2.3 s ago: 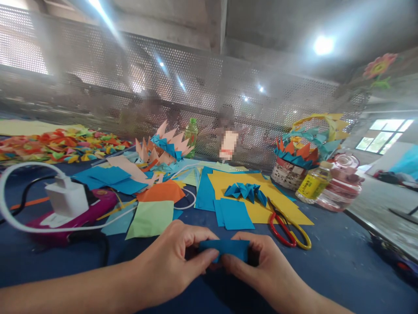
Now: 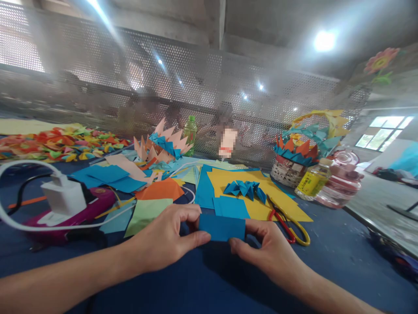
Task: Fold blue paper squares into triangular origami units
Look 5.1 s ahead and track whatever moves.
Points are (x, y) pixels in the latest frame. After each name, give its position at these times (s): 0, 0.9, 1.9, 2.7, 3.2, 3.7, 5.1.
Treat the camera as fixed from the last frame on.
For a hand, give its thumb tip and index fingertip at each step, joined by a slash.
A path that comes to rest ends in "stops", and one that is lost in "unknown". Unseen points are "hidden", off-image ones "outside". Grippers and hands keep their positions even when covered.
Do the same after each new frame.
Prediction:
blue origami paper: (222, 228) (212, 211) (218, 230) (217, 243) (215, 238) (217, 244) (217, 240)
left hand: (210, 234)/(194, 243) (203, 218)/(184, 224) (209, 237)/(205, 228) (211, 244)/(208, 260) (211, 256)/(207, 277) (211, 254)/(213, 270) (210, 254)/(218, 266)
right hand: (230, 241)/(234, 251) (242, 223)/(240, 227) (232, 234)/(229, 235) (243, 240)/(229, 247) (232, 254)/(220, 266) (239, 267)/(226, 263) (225, 249)/(233, 256)

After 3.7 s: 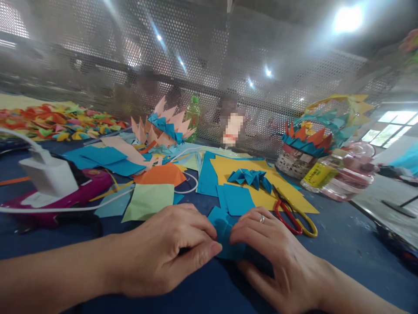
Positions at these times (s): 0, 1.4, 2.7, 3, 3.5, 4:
left hand: (217, 245)/(218, 261) (216, 245)/(224, 257) (216, 257)/(226, 256) (217, 256)/(226, 256) (218, 251)/(225, 262) (210, 242)/(221, 248)
right hand: (247, 258)/(233, 254) (229, 237)/(238, 245) (238, 241)/(233, 225) (262, 238)/(235, 220) (252, 227)/(237, 226) (246, 242)/(235, 252)

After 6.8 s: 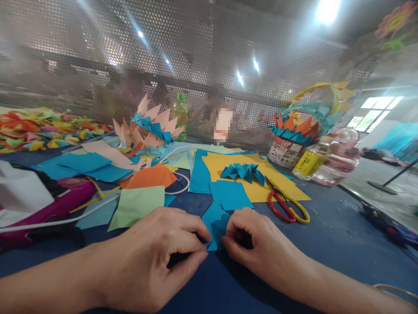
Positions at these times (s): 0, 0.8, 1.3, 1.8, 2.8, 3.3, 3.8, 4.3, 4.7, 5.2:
blue origami paper: (217, 227) (213, 232) (214, 231) (214, 229) (208, 234) (211, 225) (207, 226) (207, 227) (208, 227) (210, 223)
left hand: (204, 248)/(205, 265) (199, 240)/(207, 255) (204, 241)/(208, 264) (206, 245)/(209, 269) (205, 246)/(208, 231) (194, 247)/(206, 263) (207, 250)/(205, 263) (208, 262)/(204, 267) (215, 270)/(211, 264) (225, 285)/(214, 257)
right hand: (230, 240)/(234, 247) (240, 252)/(221, 253) (221, 253)/(217, 259) (220, 249)/(218, 253) (217, 242)/(224, 243) (219, 236)/(225, 240) (220, 234)/(226, 240) (220, 233)/(226, 240) (220, 234)/(227, 241) (215, 241)/(223, 234)

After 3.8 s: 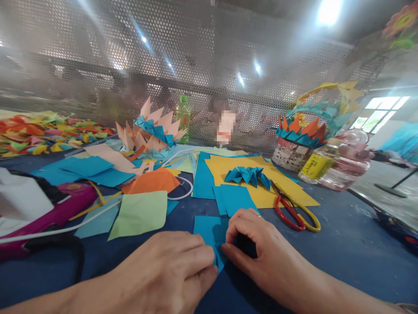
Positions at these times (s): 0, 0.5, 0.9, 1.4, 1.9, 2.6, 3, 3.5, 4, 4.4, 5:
blue origami paper: (212, 235) (213, 237) (214, 237) (216, 234) (218, 236) (220, 236) (222, 230) (218, 230) (222, 248) (217, 243) (213, 241)
left hand: (215, 266)/(211, 278) (215, 280)/(210, 283) (225, 293)/(218, 280) (237, 312)/(221, 272) outside/(220, 279) (233, 306)/(228, 282) (230, 287)/(228, 272) (225, 274)/(222, 267) (217, 282)/(218, 277) (216, 283)/(214, 284) (213, 280)/(219, 281)
right hand: (226, 244)/(233, 251) (226, 243)/(234, 251) (227, 244)/(234, 252) (221, 252)/(230, 245) (236, 235)/(233, 233) (232, 222)/(224, 215) (248, 228)/(229, 230) (241, 229)/(224, 226) (241, 272)/(233, 261) (224, 253)/(234, 255) (222, 244)/(232, 250)

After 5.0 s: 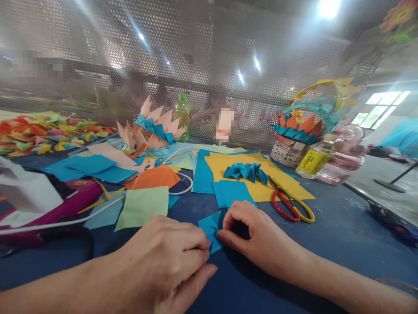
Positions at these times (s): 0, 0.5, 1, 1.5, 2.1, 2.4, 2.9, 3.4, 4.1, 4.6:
blue origami paper: (212, 230) (215, 224) (217, 226) (219, 231) (221, 230) (222, 229) (222, 231) (224, 244) (223, 244) (221, 242)
left hand: (211, 261)/(217, 263) (187, 255)/(222, 261) (190, 248)/(218, 260) (191, 249)/(215, 265) (189, 250)/(216, 263) (189, 249)/(217, 263) (188, 246)/(218, 261) (188, 250)/(220, 261) (195, 271)/(224, 275) (196, 269)/(226, 277)
right hand: (220, 233)/(229, 238) (222, 233)/(229, 237) (222, 234)/(229, 236) (230, 234)/(225, 223) (239, 232)/(228, 215) (248, 220)/(225, 209) (245, 222)/(236, 228) (236, 253)/(231, 255) (234, 260)/(240, 257) (225, 245)/(236, 248)

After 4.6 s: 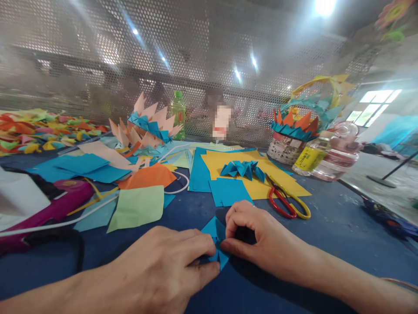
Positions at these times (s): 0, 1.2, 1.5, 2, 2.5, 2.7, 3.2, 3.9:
left hand: (191, 270)/(222, 277) (195, 265)/(228, 270) (200, 267)/(225, 271) (207, 280)/(222, 272) (193, 273)/(225, 278) (189, 270)/(219, 279) (189, 265)/(215, 278) (188, 283)/(216, 281)
right hand: (222, 244)/(232, 247) (222, 246)/(232, 246) (224, 244)/(233, 245) (228, 251)/(230, 232) (229, 248)/(218, 233) (230, 244)/(216, 237) (229, 247)/(232, 248) (229, 261)/(221, 268)

